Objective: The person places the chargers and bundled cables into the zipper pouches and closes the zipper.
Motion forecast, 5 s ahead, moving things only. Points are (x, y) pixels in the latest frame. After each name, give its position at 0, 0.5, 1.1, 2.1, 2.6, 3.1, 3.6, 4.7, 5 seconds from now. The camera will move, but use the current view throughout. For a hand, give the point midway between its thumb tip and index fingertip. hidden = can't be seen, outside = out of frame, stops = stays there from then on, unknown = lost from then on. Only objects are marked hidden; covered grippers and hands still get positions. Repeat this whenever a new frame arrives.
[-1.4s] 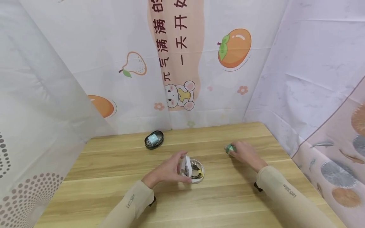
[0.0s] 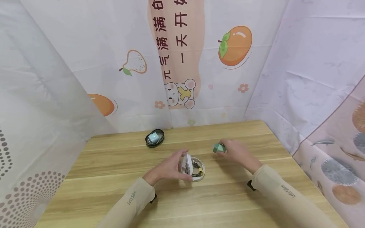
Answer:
green charger: (218, 148) (211, 153) (201, 162) (197, 167) (193, 167) (194, 167) stops
right hand: (218, 151) (208, 157) (198, 164) (190, 169) (193, 166) (194, 167) (195, 156) (197, 166) (197, 168)

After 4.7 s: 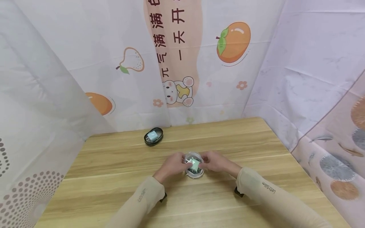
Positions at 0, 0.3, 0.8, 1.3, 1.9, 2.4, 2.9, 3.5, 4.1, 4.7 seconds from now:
green charger: (194, 165) (195, 164) (195, 164) (195, 165) (192, 167) (192, 169) (192, 165) (185, 153) (188, 158) (188, 159)
clear pouch with white zipper: (194, 165) (194, 165) (194, 165) (195, 166) (191, 167) (191, 169) (191, 166) (185, 151) (188, 154) (188, 155)
left hand: (188, 166) (188, 165) (188, 165) (190, 163) (192, 168) (192, 169) (191, 165) (183, 152) (187, 157) (188, 159)

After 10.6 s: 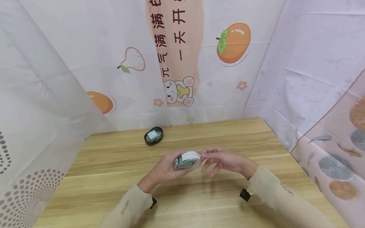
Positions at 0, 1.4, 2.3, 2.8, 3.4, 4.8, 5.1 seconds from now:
green charger: (186, 164) (186, 163) (186, 163) (187, 166) (187, 162) (191, 170) (190, 171)
clear pouch with white zipper: (188, 161) (184, 161) (185, 161) (186, 164) (186, 161) (190, 168) (190, 169)
right hand: (201, 160) (200, 165) (197, 169) (198, 172) (195, 166) (197, 169) (195, 170)

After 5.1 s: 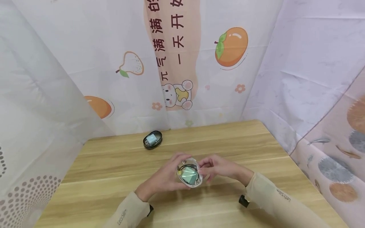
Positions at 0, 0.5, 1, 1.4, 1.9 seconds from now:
green charger: (189, 175) (182, 166) (161, 161) (144, 160) (136, 159)
clear pouch with white zipper: (189, 173) (182, 164) (160, 161) (143, 160) (136, 159)
left hand: (190, 173) (179, 165) (158, 161) (140, 160) (135, 163)
right hand: (195, 173) (191, 164) (202, 160) (211, 159) (217, 155)

